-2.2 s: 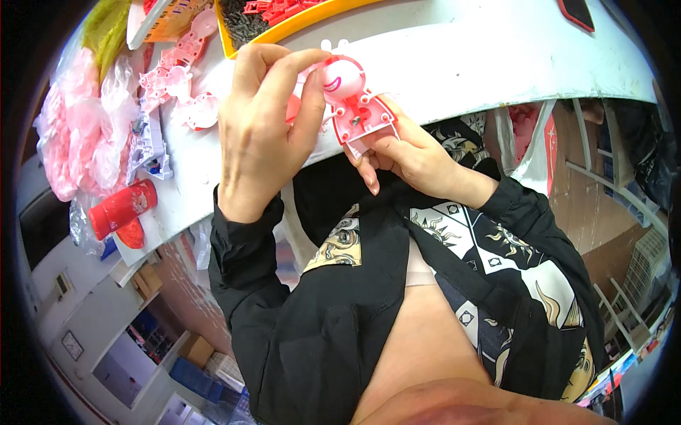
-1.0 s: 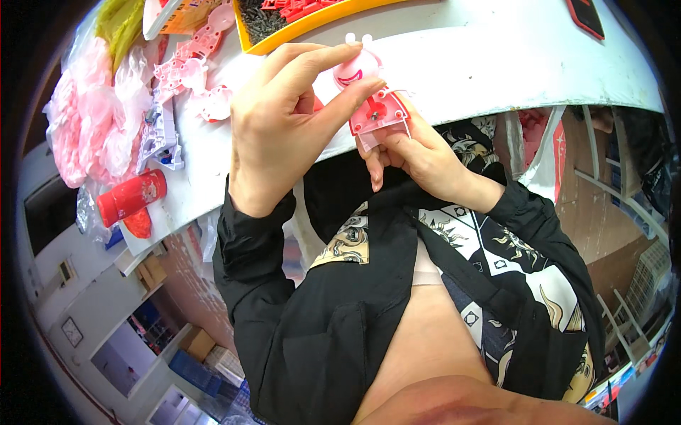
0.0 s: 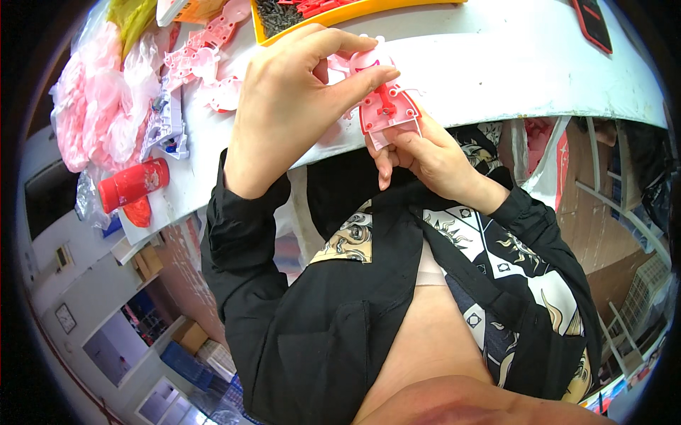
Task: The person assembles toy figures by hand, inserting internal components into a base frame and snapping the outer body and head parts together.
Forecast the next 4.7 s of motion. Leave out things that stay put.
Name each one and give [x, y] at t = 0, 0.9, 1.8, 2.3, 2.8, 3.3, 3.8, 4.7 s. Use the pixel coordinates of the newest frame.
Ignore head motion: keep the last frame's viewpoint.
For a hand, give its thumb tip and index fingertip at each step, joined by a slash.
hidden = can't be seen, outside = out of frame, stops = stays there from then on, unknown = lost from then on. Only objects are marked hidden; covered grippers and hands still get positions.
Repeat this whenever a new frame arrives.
round pink insert with printed mouths: [369, 62] [371, 68] [369, 77] [366, 77] [367, 77] [372, 71] [371, 75] [373, 67]
left hand: [376, 70]/[367, 42] [373, 79]/[368, 51] [368, 97]/[357, 68] [363, 98]/[361, 49] [367, 96]/[370, 60] [354, 79]/[350, 51] [372, 85]/[348, 59] [364, 86]/[345, 53]
right hand: [394, 127]/[370, 111] [391, 131]/[375, 90] stops

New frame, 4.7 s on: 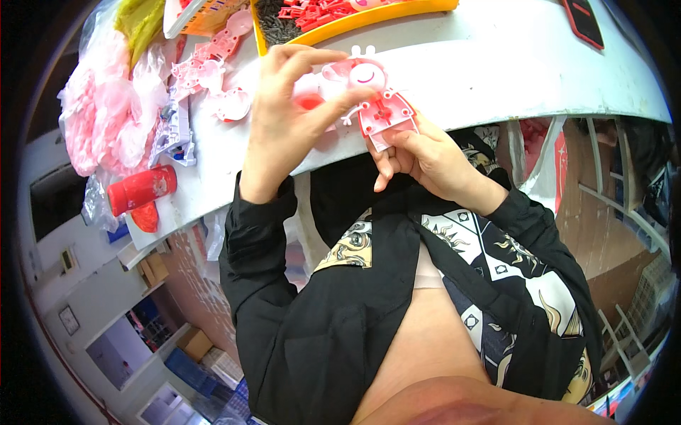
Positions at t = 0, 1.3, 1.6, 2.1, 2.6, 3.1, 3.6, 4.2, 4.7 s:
pink and red pig toy front half with arms: [378, 102] [369, 97] [389, 114] [378, 104] [383, 84] [366, 57] [324, 68] [319, 76] [321, 75]
pink and red pig toy back shell: [306, 97] [306, 97] [306, 97] [306, 97] [306, 97] [294, 96] [255, 88] [272, 81] [284, 80]
round pink insert with printed mouths: [367, 78] [360, 74] [396, 91] [381, 78] [392, 59] [372, 32] [311, 49] [302, 56] hidden
left hand: [359, 96]/[339, 65] [357, 156]/[372, 137] [341, 162]/[360, 149] [346, 159]/[357, 143] [307, 119]/[288, 95] [319, 126]/[296, 100] [263, 136]/[234, 95] [290, 133]/[245, 91] [301, 125]/[258, 86]
right hand: [390, 131]/[369, 99] [412, 140]/[355, 104] [420, 154]/[354, 109] [407, 128]/[356, 98] [400, 109]/[363, 75] [381, 81]/[353, 55] [324, 111]/[317, 62] [317, 123]/[312, 67] [321, 121]/[316, 65]

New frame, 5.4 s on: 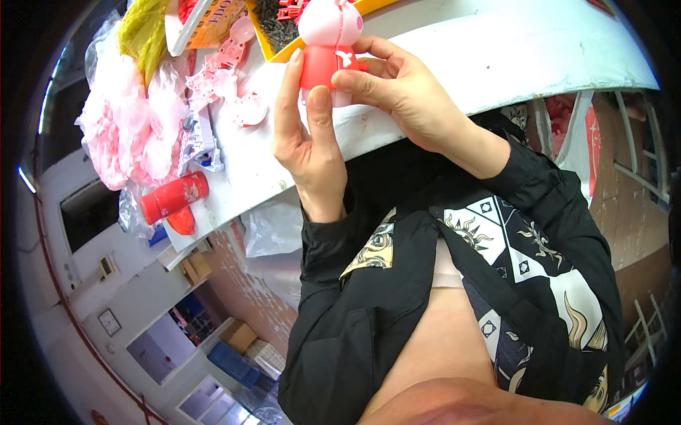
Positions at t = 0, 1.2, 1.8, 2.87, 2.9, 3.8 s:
pink and red pig toy front half with arms: [344, 49] [426, 196] [429, 219] [446, 158] [446, 158] [422, 198]
pink and red pig toy back shell: [317, 49] [421, 180] [421, 205] hidden hidden [421, 181]
left hand: [313, 89]/[294, 59] [422, 218]/[416, 178] [422, 233]/[419, 203] [452, 172]/[451, 153] [452, 173]/[450, 153] [407, 198]/[408, 178]
right hand: [338, 84]/[330, 54] [443, 200]/[432, 166] [441, 222]/[432, 199] [450, 126]/[440, 127] [451, 128]/[440, 130] [433, 208]/[424, 177]

